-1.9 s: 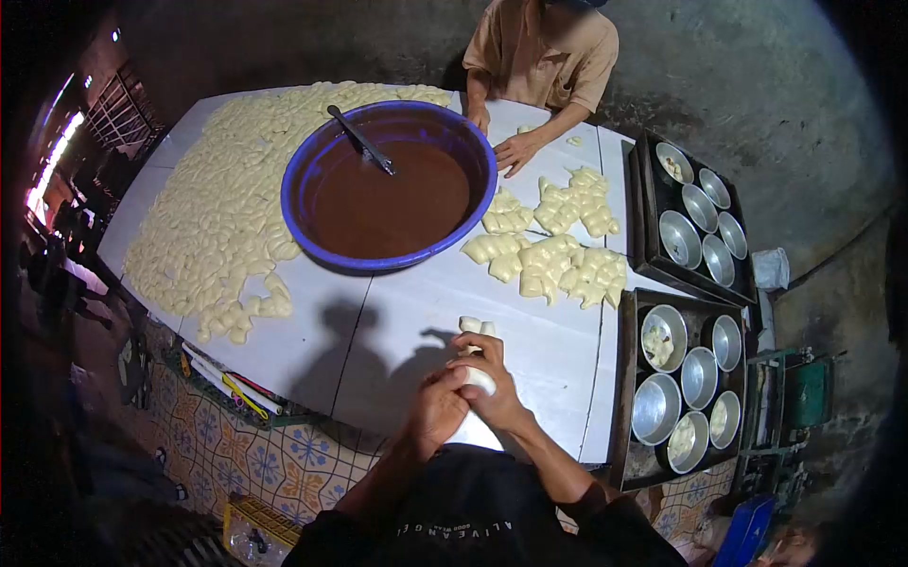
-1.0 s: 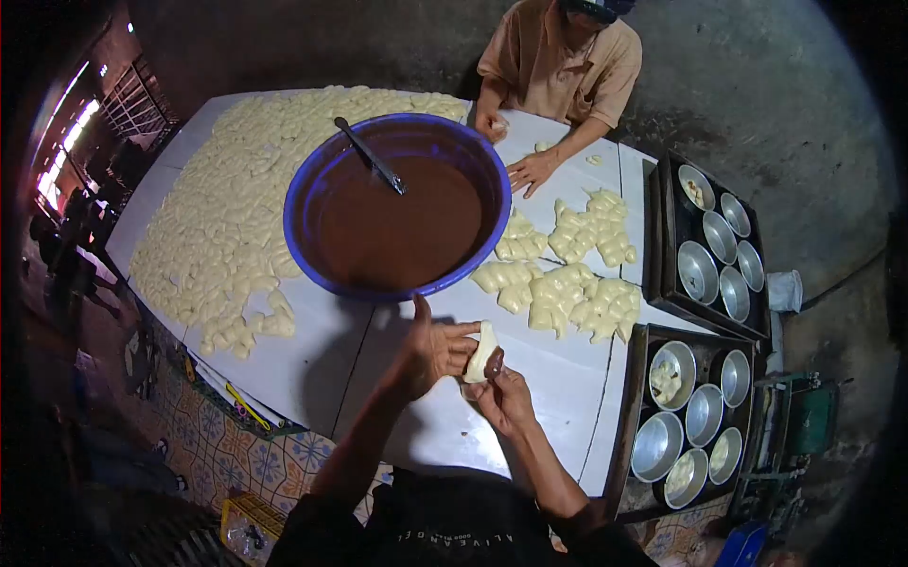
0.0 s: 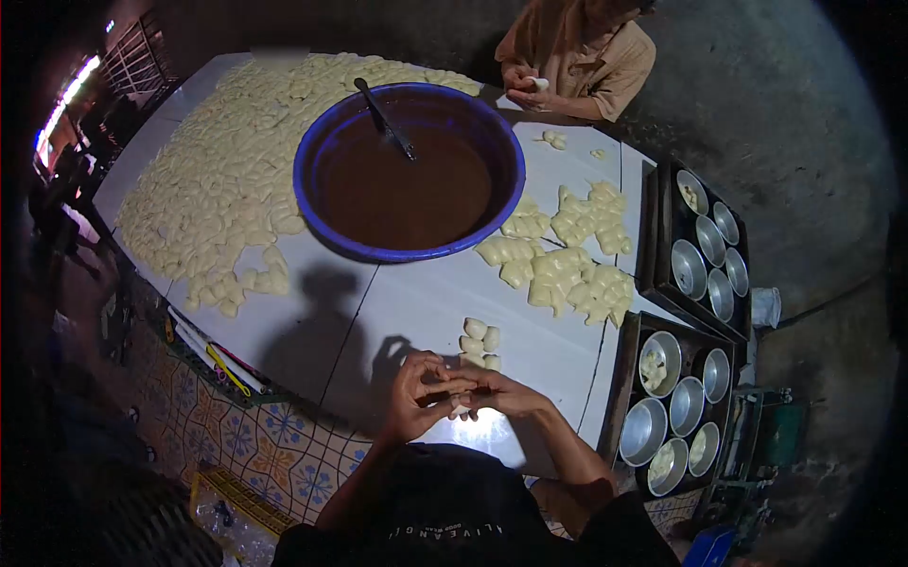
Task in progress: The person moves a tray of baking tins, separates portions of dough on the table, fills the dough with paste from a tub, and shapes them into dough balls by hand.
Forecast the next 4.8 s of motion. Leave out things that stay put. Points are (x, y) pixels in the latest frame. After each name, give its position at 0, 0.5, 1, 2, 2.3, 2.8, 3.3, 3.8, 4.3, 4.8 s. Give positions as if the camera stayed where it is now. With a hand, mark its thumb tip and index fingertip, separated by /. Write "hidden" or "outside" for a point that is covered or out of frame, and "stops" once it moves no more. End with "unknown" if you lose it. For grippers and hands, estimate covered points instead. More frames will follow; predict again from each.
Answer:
cluster of filled dough balls: (480, 344) (469, 345) (554, 387) (647, 426) stops
small dough portion: hidden hidden hidden hidden (584, 265) (621, 385) (505, 389) stops
small dough portion: hidden hidden hidden hidden hidden hidden (569, 287) (644, 368) (530, 371) (530, 371)
left hand: (456, 394)/(443, 363) (434, 325)/(432, 314) (472, 327)/(481, 309) (392, 341)/(398, 350) (387, 347)/(389, 343) (509, 377)/(518, 356) (409, 356)/(410, 352) (398, 361)/(399, 357) stops
right hand: (462, 405)/(440, 374) (481, 357)/(468, 315) (566, 373)/(561, 348) (603, 312)/(603, 299) (586, 262)/(596, 247) (656, 378)/(653, 369) (577, 295)/(577, 281) (675, 358)/(661, 348) (569, 308)/(575, 301) (633, 260)/(634, 254)

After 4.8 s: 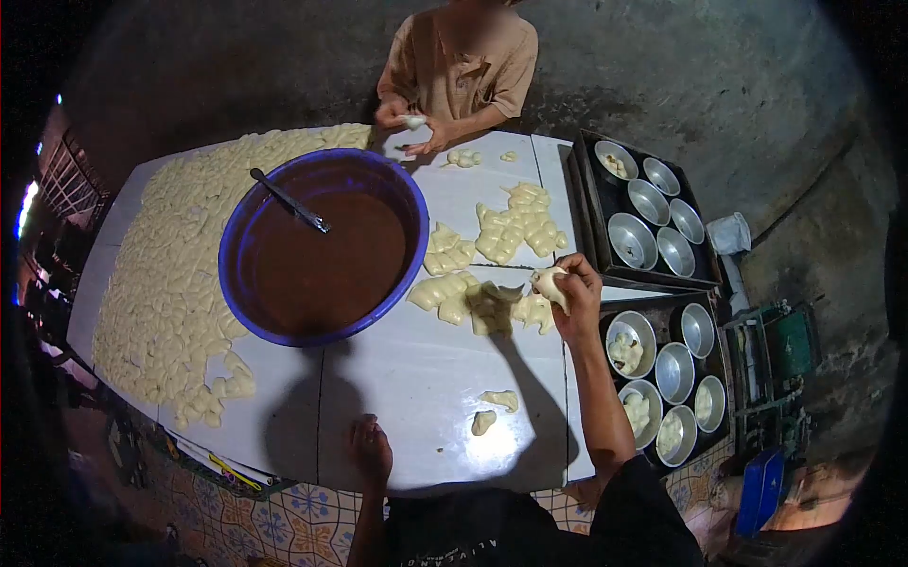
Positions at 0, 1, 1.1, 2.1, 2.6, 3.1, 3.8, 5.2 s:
small dough portion: (550, 283) (441, 414) stops
small dough portion: hidden (634, 287) (634, 347) (536, 381) stops
small dough portion: hidden hidden hidden (601, 263) (507, 422) stops
left hand: (373, 425)/(373, 419) (376, 426)/(376, 417) (373, 426)/(376, 418) (375, 424)/(377, 419) (374, 427)/(376, 421) (371, 426)/(372, 422) (372, 428)/(372, 422) (480, 462)/(484, 451)
right hand: (558, 272)/(558, 265) (667, 264)/(649, 263) (650, 315)/(623, 327) (619, 239)/(605, 238) (534, 386)/(534, 371) (614, 370)/(604, 359) (499, 327)/(496, 304) (450, 417)/(447, 404)

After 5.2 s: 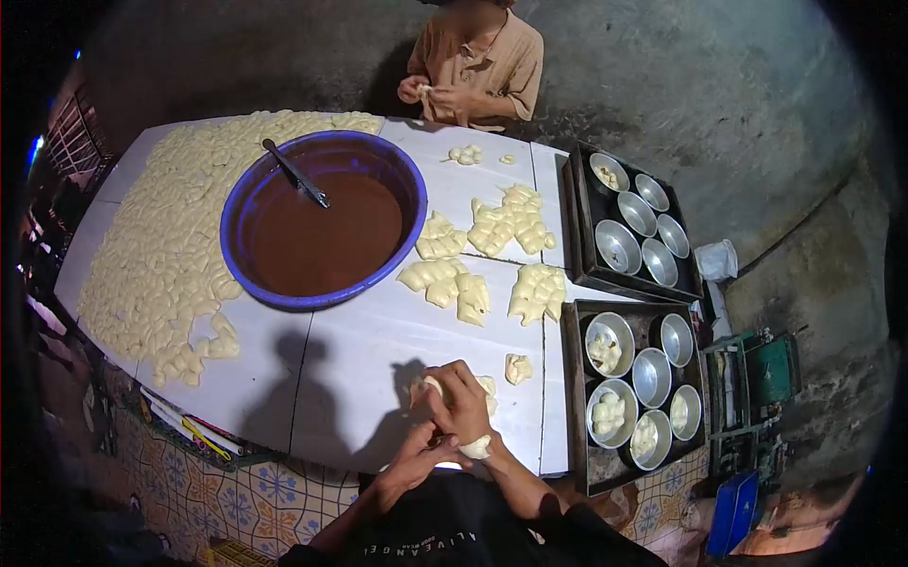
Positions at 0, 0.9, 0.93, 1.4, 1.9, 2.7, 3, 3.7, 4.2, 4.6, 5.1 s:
small dough scrap: (475, 448) (427, 404) (441, 407) (404, 405) (362, 401) (339, 398) (341, 400) (345, 405) (343, 404) (351, 406) (367, 387)
small dough portion: hidden (515, 352) (506, 351) (507, 380) (508, 407) (519, 406) stops
small dough portion: hidden hidden hidden hidden hidden (499, 304) (581, 344) (493, 378) (439, 396) stops
small dough portion: hidden hidden hidden hidden hidden hidden hidden hidden hidden (448, 352) (538, 341)
left hand: (457, 435)/(461, 425) (448, 407)/(445, 403) (457, 413)/(450, 406) (469, 427)/(470, 410) (325, 373)/(354, 378) (315, 401)/(288, 382) (372, 384)/(365, 365) (347, 396)/(336, 381) (347, 397)/(342, 383) (359, 397)/(345, 378) (364, 387)/(375, 373)
right hand: (431, 384)/(429, 370) (505, 342)/(508, 335) (499, 342)/(502, 335) (438, 370)/(439, 359) (520, 377)/(490, 398) (493, 306)/(496, 294) (597, 332)/(586, 321) (456, 316)/(459, 319) (459, 345)/(460, 338) (442, 358)/(448, 346) (553, 337)/(545, 321)

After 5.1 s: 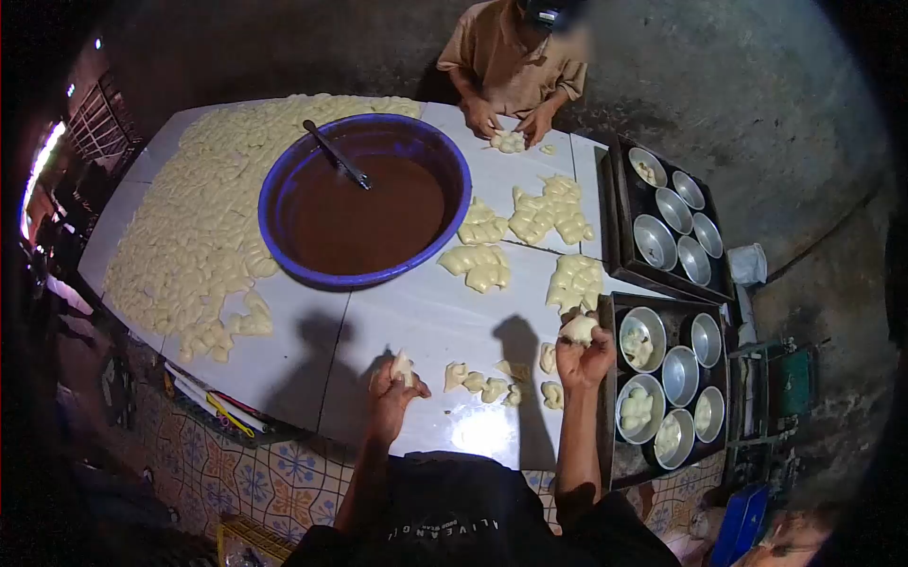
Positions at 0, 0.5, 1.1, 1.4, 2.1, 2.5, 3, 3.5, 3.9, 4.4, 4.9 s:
small dough scrap: (403, 369) (378, 383) stops
small dough portion: (579, 329) (462, 372) (477, 349) (466, 347) (444, 342) (452, 378) (420, 386) (414, 355) stops
small dough portion: hidden (501, 326) (501, 326) (501, 326) (501, 326) (501, 326) (501, 326) (493, 333) (449, 369) (415, 250) (434, 302)
left hand: (402, 368)/(414, 355) (442, 374)/(446, 353) (372, 332)/(469, 326) (403, 205)/(393, 238) (403, 321)/(425, 321) (450, 382)/(451, 371) (402, 394)/(382, 353) (409, 380)/(412, 368) (449, 372)/(447, 362) (375, 221)/(415, 225) (376, 253)/(431, 275)
right hand: (593, 326)/(586, 310) (463, 366)/(460, 354) (477, 365)/(456, 319) (477, 354)/(466, 303) (466, 346)/(454, 341) (457, 374)/(453, 358) (419, 390)/(407, 364) (489, 339)/(489, 323) (460, 348)/(448, 342) (466, 375)/(465, 304) (466, 330)/(454, 308)

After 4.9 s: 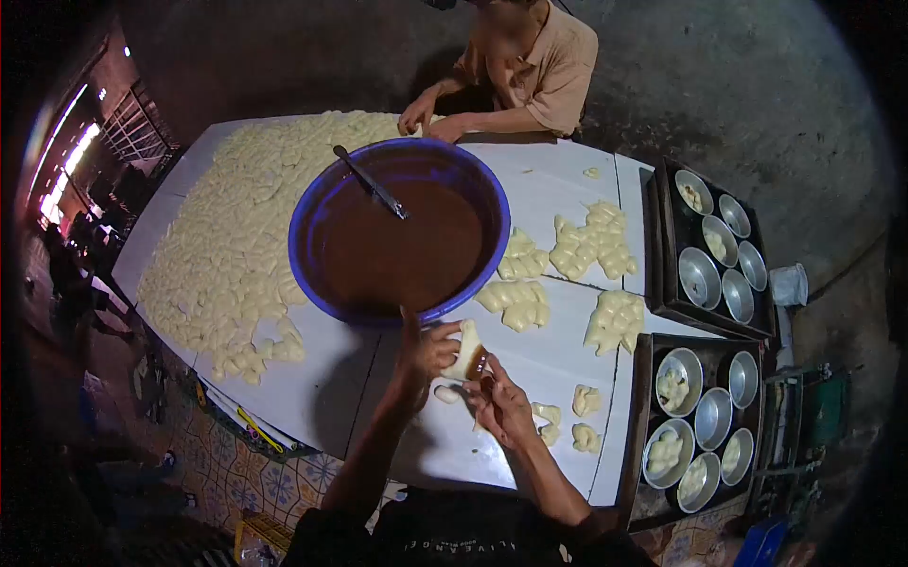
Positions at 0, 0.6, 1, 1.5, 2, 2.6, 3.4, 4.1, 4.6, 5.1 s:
small dough portion: hidden hidden hidden hidden (467, 419) (482, 421) (471, 374) (476, 437) (460, 369) (462, 370)
small dough portion: (465, 353) (483, 423) (462, 446) (453, 382) stops
left hand: (404, 305)/(463, 323) (477, 430)/(475, 421) (458, 444)/(451, 414) (409, 394)/(419, 386) (435, 419)/(437, 403) (418, 404)/(475, 401) (415, 335)/(467, 348) (473, 421)/(468, 413) (427, 399)/(419, 385) (445, 414)/(446, 403)
right hand: (497, 380)/(487, 354) (491, 418)/(489, 409) (462, 432)/(466, 405) (473, 384)/(456, 366) (475, 431)/(469, 411) (466, 437)/(460, 376) (491, 381)/(478, 372) (479, 423)/(476, 408) (472, 373)/(459, 349) (497, 434)/(487, 418)

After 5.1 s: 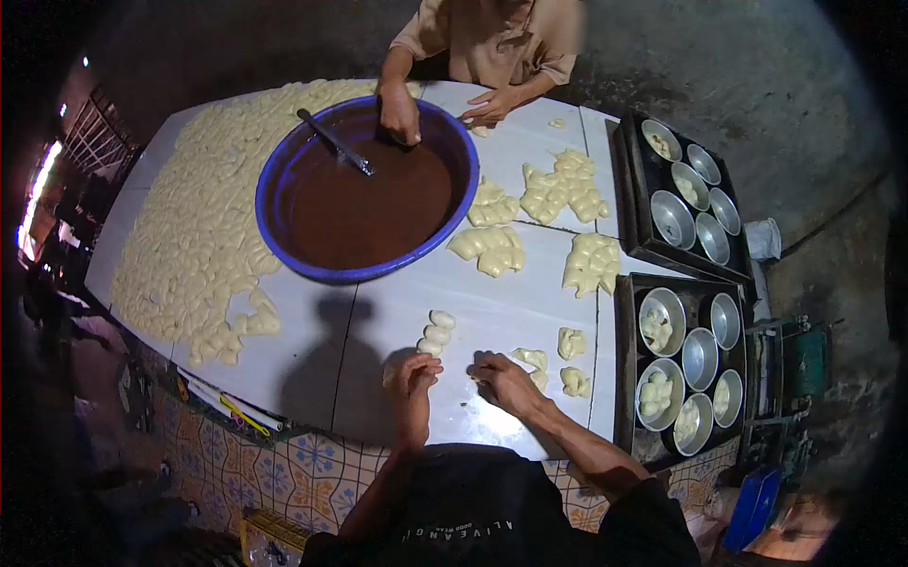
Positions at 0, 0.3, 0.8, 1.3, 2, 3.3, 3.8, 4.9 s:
small dough portion: hidden hidden hidden hidden hidden (485, 381) (485, 387) (461, 325)
small dough portion: (480, 377) (474, 368) (486, 357) (405, 240) (466, 350) (449, 351) hidden hidden
left hand: (429, 364)/(430, 353) (460, 372)/(460, 348) (413, 355)/(476, 337) (407, 202)/(405, 215) (460, 358)/(457, 340) (455, 373)/(456, 360) (459, 375)/(470, 365) (439, 309)/(450, 308)
right hand: (485, 383)/(473, 368) (474, 367)/(471, 342) (473, 377)/(457, 318) (473, 342)/(481, 288) (474, 354)/(471, 339) (491, 374)/(487, 365) (464, 383)/(451, 368) (471, 342)/(470, 328)

